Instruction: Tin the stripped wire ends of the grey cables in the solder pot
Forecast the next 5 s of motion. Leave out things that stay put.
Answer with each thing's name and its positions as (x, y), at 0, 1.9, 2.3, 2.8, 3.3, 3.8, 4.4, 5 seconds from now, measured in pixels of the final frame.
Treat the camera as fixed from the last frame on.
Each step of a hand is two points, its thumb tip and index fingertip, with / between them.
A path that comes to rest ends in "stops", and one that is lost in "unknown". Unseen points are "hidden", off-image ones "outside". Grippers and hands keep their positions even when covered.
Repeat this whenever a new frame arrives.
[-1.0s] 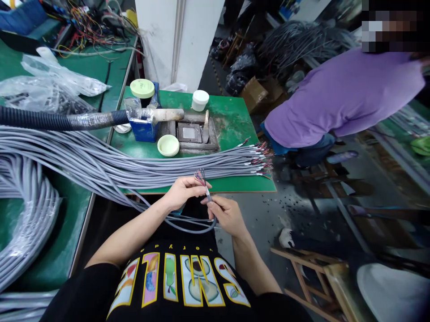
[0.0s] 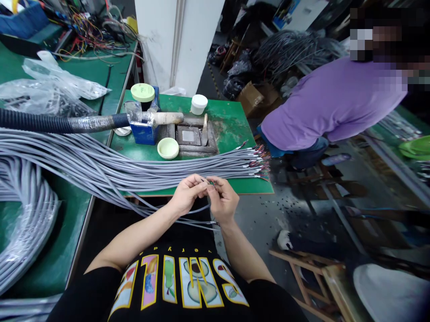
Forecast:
grey cable with stripped ends: (200, 209) (202, 186) (214, 168) (213, 170) (213, 169) (217, 186) (204, 211) (204, 206)
left hand: (209, 183)/(205, 185) (168, 269)/(203, 219) (196, 184)/(201, 181) (197, 183)/(201, 182) (198, 183)/(200, 182) (198, 177)/(201, 175) (199, 168)/(199, 173) (206, 178)/(209, 185)
right hand: (208, 186)/(207, 179) (166, 146)/(171, 147) (194, 133)/(196, 134) (195, 135)/(196, 134) (195, 135)/(196, 135) (204, 147)/(212, 156) (200, 181)/(203, 162) (208, 177)/(204, 169)

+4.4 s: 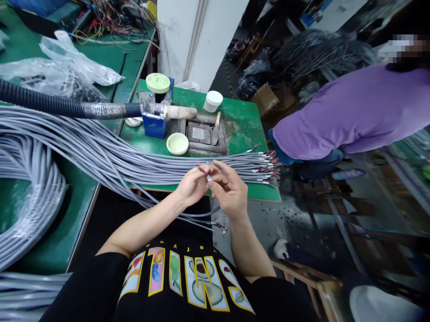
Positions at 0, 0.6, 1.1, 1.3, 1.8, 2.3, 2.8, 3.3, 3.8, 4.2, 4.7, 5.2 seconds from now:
grey cable with stripped ends: (211, 212) (211, 207) (210, 207) (207, 208) (206, 209) (206, 209) (208, 205) (204, 211) (223, 170) (204, 161) (197, 163) (206, 142)
left hand: (210, 167)/(209, 172) (216, 178)/(218, 186) (217, 179)/(219, 184) (207, 175)/(211, 179) (210, 180)/(213, 188) (209, 182)/(211, 184) (206, 178)/(208, 181) (194, 162)/(198, 163) (226, 261)/(231, 247) (206, 188)/(208, 183) stops
right hand: (210, 181)/(215, 161) (218, 177)/(216, 169) (235, 159)/(231, 166) (237, 160)/(233, 162) (207, 173)/(203, 169) (251, 143)/(250, 154) (201, 163)/(200, 169) (200, 185)/(190, 182) (210, 123)/(203, 123) (179, 123)/(177, 126) (169, 127)/(168, 131) (204, 106)/(204, 110)

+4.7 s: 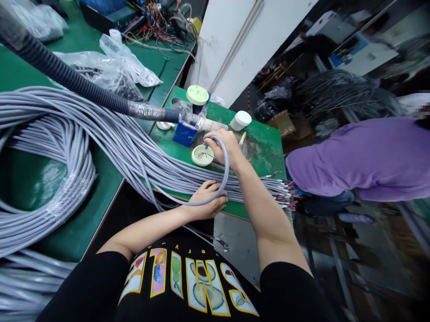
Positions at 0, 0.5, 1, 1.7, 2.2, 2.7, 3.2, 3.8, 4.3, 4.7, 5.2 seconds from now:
grey cable with stripped ends: (225, 179) (234, 160) (244, 171) (261, 193) (232, 248) (229, 248) (227, 247) (223, 252) (199, 235) (201, 234) (209, 232)
grey cable with stripped ends: hidden hidden hidden hidden hidden hidden hidden hidden hidden (258, 213) (233, 213)
left hand: (225, 205)/(228, 203) (225, 205)/(228, 202) (226, 204)/(230, 202) (249, 256)/(257, 263) (245, 206)/(235, 215) (245, 210)/(236, 218) (242, 207)/(233, 214) (234, 212)/(234, 206) (231, 212)/(232, 201) (231, 209)/(230, 204) (224, 205)/(222, 201)
right hand: (205, 138)/(201, 141) (243, 125)/(239, 128) unknown

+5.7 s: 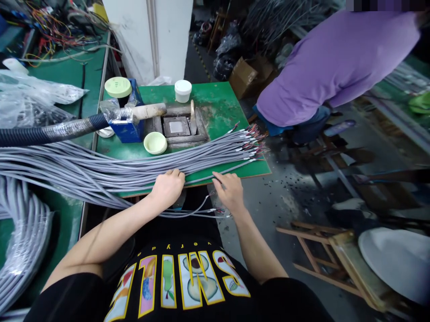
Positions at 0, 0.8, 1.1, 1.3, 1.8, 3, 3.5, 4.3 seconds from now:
grey cable with stripped ends: (205, 178) (219, 177) (217, 202) (200, 195) (197, 189) (194, 189) (193, 190) (190, 196)
left hand: (181, 179)/(179, 180) (192, 188)/(191, 188) (200, 187)/(200, 182) (197, 181)/(196, 181) (183, 174)/(182, 173) (180, 173)/(178, 174) (181, 175)/(179, 174) (189, 172)/(186, 175)
right hand: (215, 180)/(212, 173) (244, 165)/(238, 151) (217, 183)/(210, 183) (199, 195)/(193, 196) (195, 192)/(189, 191) (192, 192)/(187, 190) (191, 192)/(186, 193) (193, 173)/(187, 168)

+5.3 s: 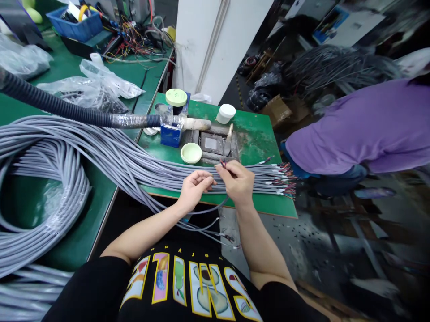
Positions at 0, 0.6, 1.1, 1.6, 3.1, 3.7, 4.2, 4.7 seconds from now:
grey cable with stripped ends: (216, 207) (220, 187) (232, 180) (231, 176) (228, 209) (223, 215) (221, 213) (217, 209)
left hand: (214, 179)/(211, 180) (215, 192)/(212, 192) (215, 193)/(212, 192) unknown
right hand: (218, 166)/(216, 172) (191, 150)/(194, 153) (212, 141)/(214, 144) (220, 143)/(220, 145) (220, 174)/(226, 186) (226, 185)/(225, 168) (220, 187)/(219, 184) (240, 167)/(233, 175)

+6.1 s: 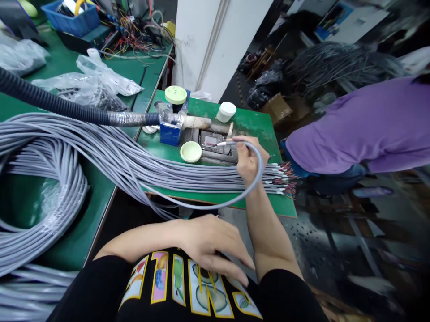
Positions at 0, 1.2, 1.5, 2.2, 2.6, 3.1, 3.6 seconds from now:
grey cable with stripped ends: (251, 187) (233, 169) (235, 160) (227, 160) (259, 190) (228, 213) (227, 224)
left hand: (242, 269)/(248, 264) (218, 200)/(222, 195) (219, 200)/(223, 195) (219, 200)/(223, 195) (234, 222)/(244, 224) (225, 190)/(225, 191) (224, 192)/(224, 199)
right hand: (239, 144)/(231, 140) (217, 128)/(214, 130) (231, 126)/(228, 127) (225, 128)/(222, 131) (246, 153)/(238, 146) (229, 205)/(223, 201) (221, 207)/(217, 216)

